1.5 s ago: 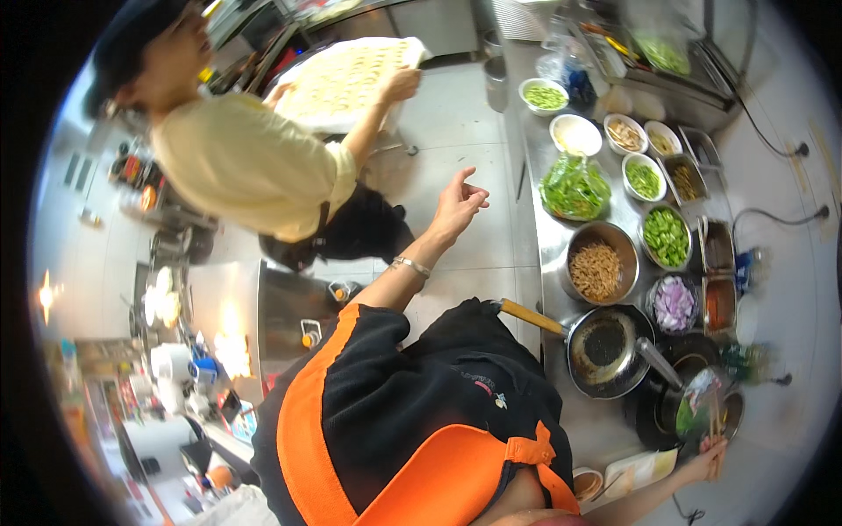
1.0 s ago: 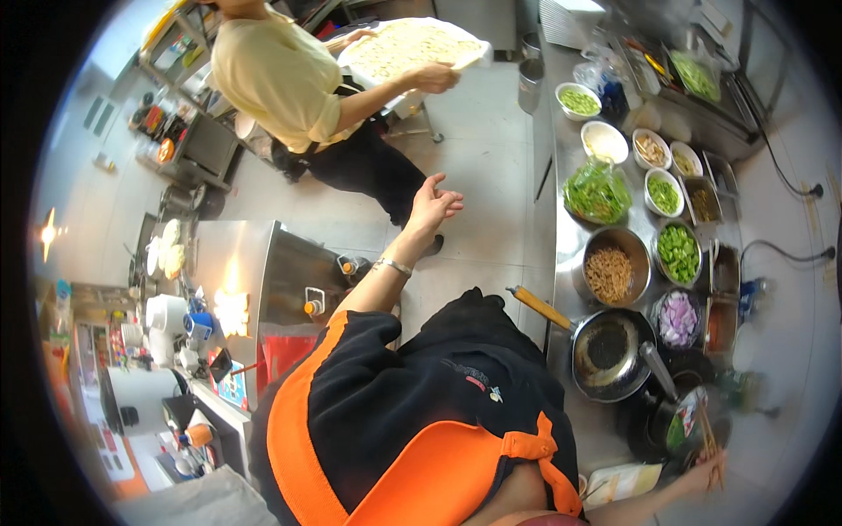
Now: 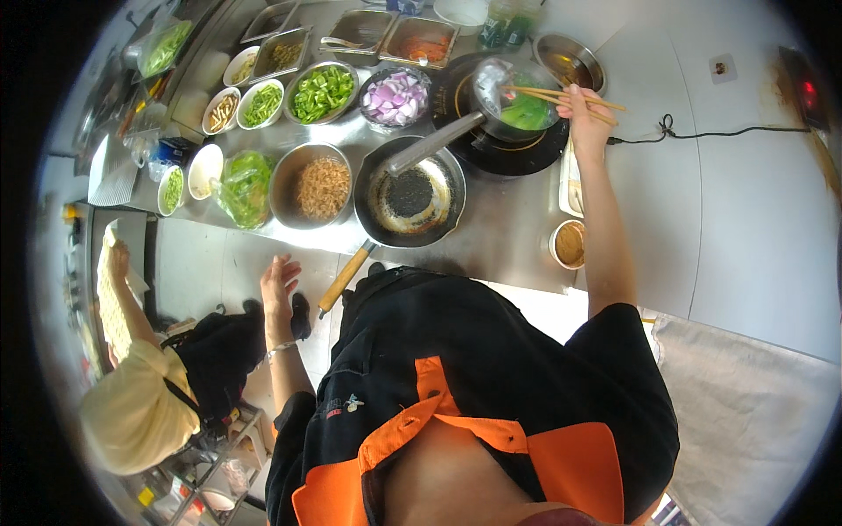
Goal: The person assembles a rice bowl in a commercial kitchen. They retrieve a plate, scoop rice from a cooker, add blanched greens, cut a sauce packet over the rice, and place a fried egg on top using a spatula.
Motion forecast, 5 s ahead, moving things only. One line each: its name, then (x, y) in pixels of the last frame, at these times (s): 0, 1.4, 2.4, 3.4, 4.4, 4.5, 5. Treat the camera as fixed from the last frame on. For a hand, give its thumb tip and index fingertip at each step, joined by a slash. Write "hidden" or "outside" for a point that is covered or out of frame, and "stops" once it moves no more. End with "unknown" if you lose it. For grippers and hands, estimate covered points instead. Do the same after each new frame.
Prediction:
wooden chopsticks: (566, 100) (606, 120) (593, 127) (583, 120) (584, 138) (593, 131) (546, 137)
left hand: (277, 255)/(290, 256) (288, 269)/(298, 269) (297, 271)/(304, 269) (298, 275)/(304, 273) (308, 280)/(313, 278) (311, 286)/(314, 284) (309, 342)/(315, 340)
right hand: (574, 86)/(566, 88) (611, 109)/(606, 112) (595, 112)/(590, 116) (581, 111)/(578, 108) (586, 131)/(581, 132) (595, 126)/(590, 125) (551, 158)/(558, 124)

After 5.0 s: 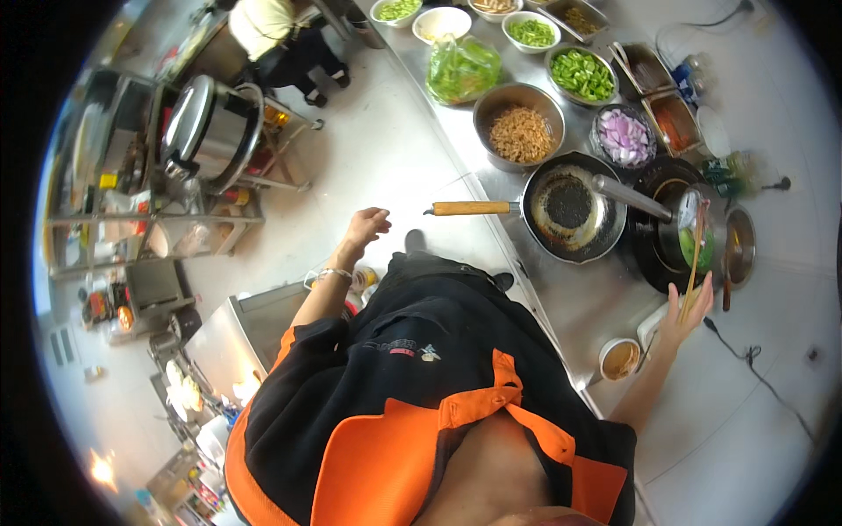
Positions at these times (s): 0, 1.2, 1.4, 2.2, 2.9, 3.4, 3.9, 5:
steel bowl of shredded meat: (518, 126) (518, 126) (523, 127) (526, 92) (553, 99) stops
left hand: (387, 212)/(390, 216) (448, 147)/(455, 140) (500, 141)/(491, 131) (499, 115)/(493, 122) (373, 174)/(375, 171) (308, 173)/(313, 172) (268, 203)/(271, 202) (207, 283)/(209, 283)
right hand: (679, 285)/(707, 271) (531, 258)/(542, 254) (532, 276)/(542, 274) (505, 281)/(508, 275) (504, 237)/(503, 235) (412, 160)/(413, 161) (338, 126)/(341, 129) (152, 161)/(156, 159)

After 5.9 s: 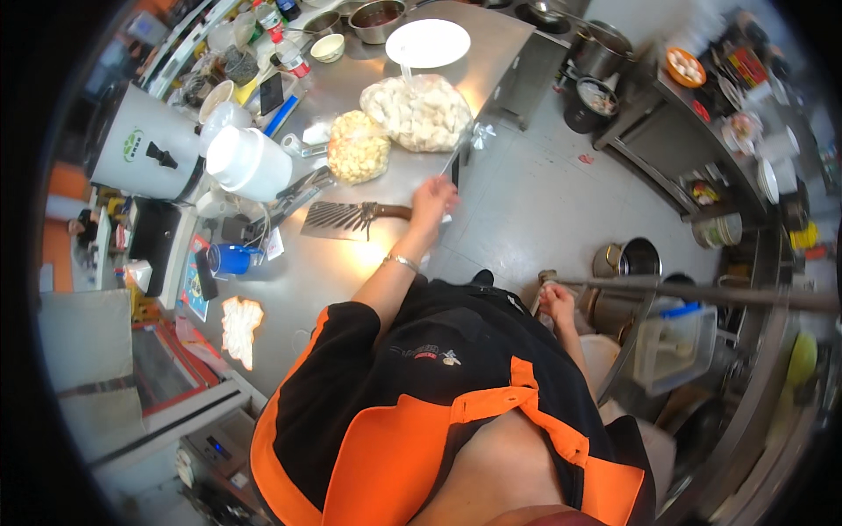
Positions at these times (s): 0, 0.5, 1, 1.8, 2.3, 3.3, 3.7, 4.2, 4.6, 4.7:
plastic bag of dumplings: (418, 112) (425, 116) (435, 104) (385, 443) (387, 525) outside outside outside outside outside
left hand: (449, 188)/(448, 179) (418, 102)/(411, 99) (404, 118)/(391, 111) (386, 461)/(384, 469) outside outside outside outside outside outside
right hand: (546, 285)/(542, 287) (566, 197)/(564, 201) (566, 155)/(564, 158) (367, 327)/(365, 331) (313, 503)/(314, 504) outside outside outside outside outside

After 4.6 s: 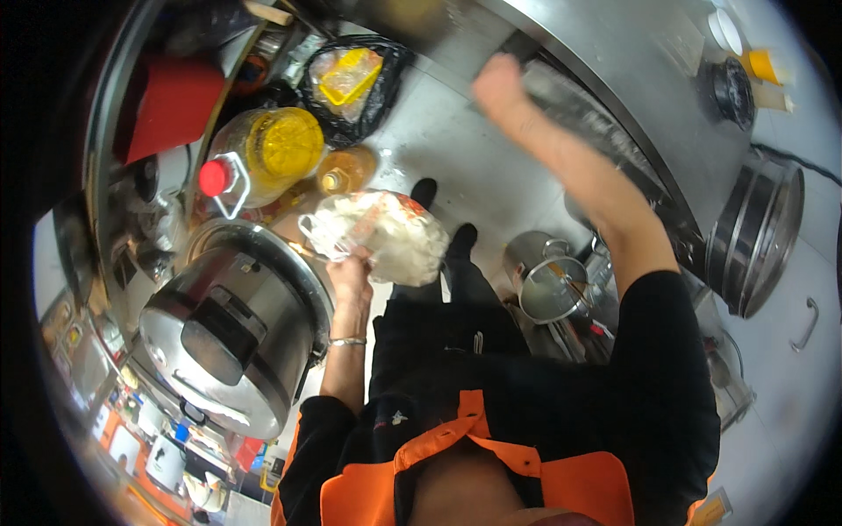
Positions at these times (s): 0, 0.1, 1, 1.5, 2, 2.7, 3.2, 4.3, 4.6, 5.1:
plastic bag of dumplings: (385, 237) (387, 226) (545, 155) (544, 145) (537, 145) (522, 135) (521, 148) (514, 137) (510, 147) (529, 104)
steel freezer door: (579, 131) (575, 178) (600, 258) (590, 245) (592, 238) stops
yellow tray of dumplings with white liner: hidden hidden (566, 97) (566, 97) (566, 97) (566, 97) (566, 97) (569, 89) (571, 98) (586, 113)
left hand: (365, 249)/(358, 242) (365, 239)/(359, 231) (515, 154)/(515, 148) (527, 126)/(530, 119) (514, 113)/(519, 110) (506, 118)/(508, 110) (515, 136)/(518, 127) (501, 131)/(502, 122) (499, 130)/(500, 121) (546, 67)/(548, 59)
right hand: (495, 94)/(494, 89) (481, 175)/(479, 172) (578, 327)/(620, 318) (574, 304)/(619, 306) (556, 311)/(581, 306) (549, 157)/(552, 157) (550, 160)/(533, 141) (569, 102)/(569, 100) (572, 118)/(574, 115) (603, 129)/(605, 126)

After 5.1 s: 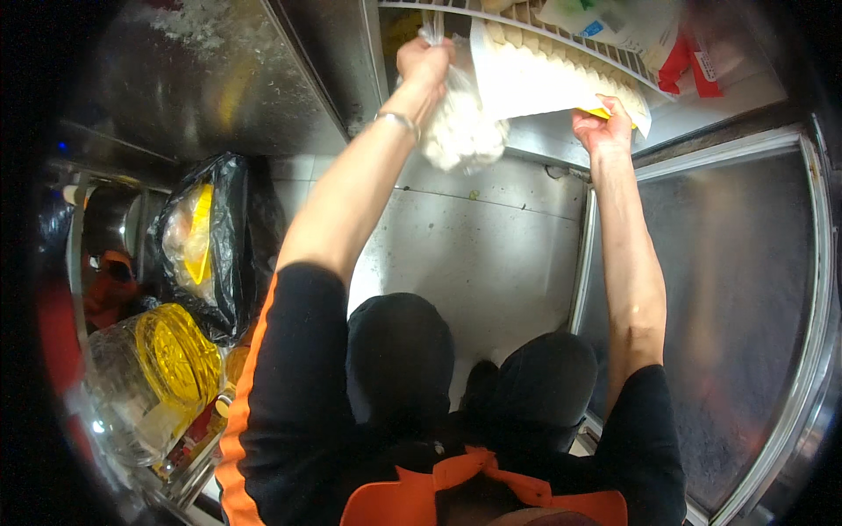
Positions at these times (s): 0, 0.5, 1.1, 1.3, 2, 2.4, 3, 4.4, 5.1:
plastic bag of dumplings: (460, 125) (429, 72) (428, 49) (425, 54) (425, 54) hidden hidden hidden hidden
steel freezer door: (710, 309) (710, 309) (710, 309) (710, 309) (710, 309) (700, 327) (545, 153) hidden (579, 53)
yellow tray of dumplings with white liner: (559, 76) (563, 85) (537, 84) (530, 84) (565, 55) (565, 55) hidden hidden hidden
left hand: (450, 53)/(445, 41) (465, 129)/(488, 108) (435, 110)/(456, 75) (451, 255)/(468, 215) (468, 361)/(472, 327) (370, 525)/(359, 503) unknown
right hand: (598, 95)/(596, 89) (602, 118)/(600, 109) (558, 126)/(555, 121) (544, 112)/(540, 111) (570, 146)/(571, 150) (727, 392)/(753, 346) (552, 81)/(564, 108) unknown

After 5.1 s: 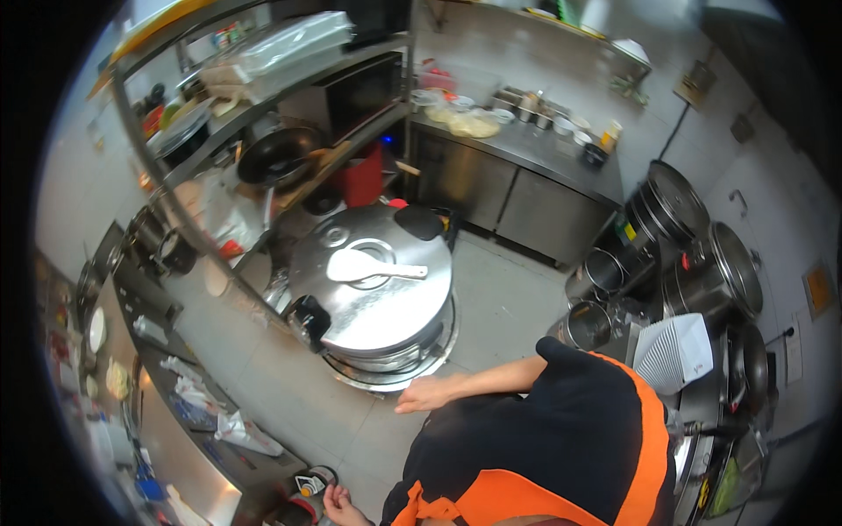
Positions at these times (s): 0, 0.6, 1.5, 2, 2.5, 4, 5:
large white bowl: (631, 53) (636, 53) (639, 54) (633, 51) (600, 36) (461, 430) (270, 450)
white rice paddle: (371, 268) (371, 268) hidden hidden hidden (302, 274) (341, 114)
steel rice cooker lid: (371, 276) (371, 276) hidden hidden hidden (368, 287) (361, 164)
left hand: (340, 487)/(331, 480) (493, 181)/(493, 169) (632, 52)/(639, 41) (623, 49)/(635, 42) (610, 58)/(611, 41) (498, 458)/(469, 469) (293, 493)/(285, 481)
right hand: (398, 412)/(411, 408) (532, 286)/(531, 287) (596, 248)/(595, 253) (595, 257)/(593, 262) (600, 242)/(599, 247) (328, 282)/(324, 279) (362, 133)/(364, 138)

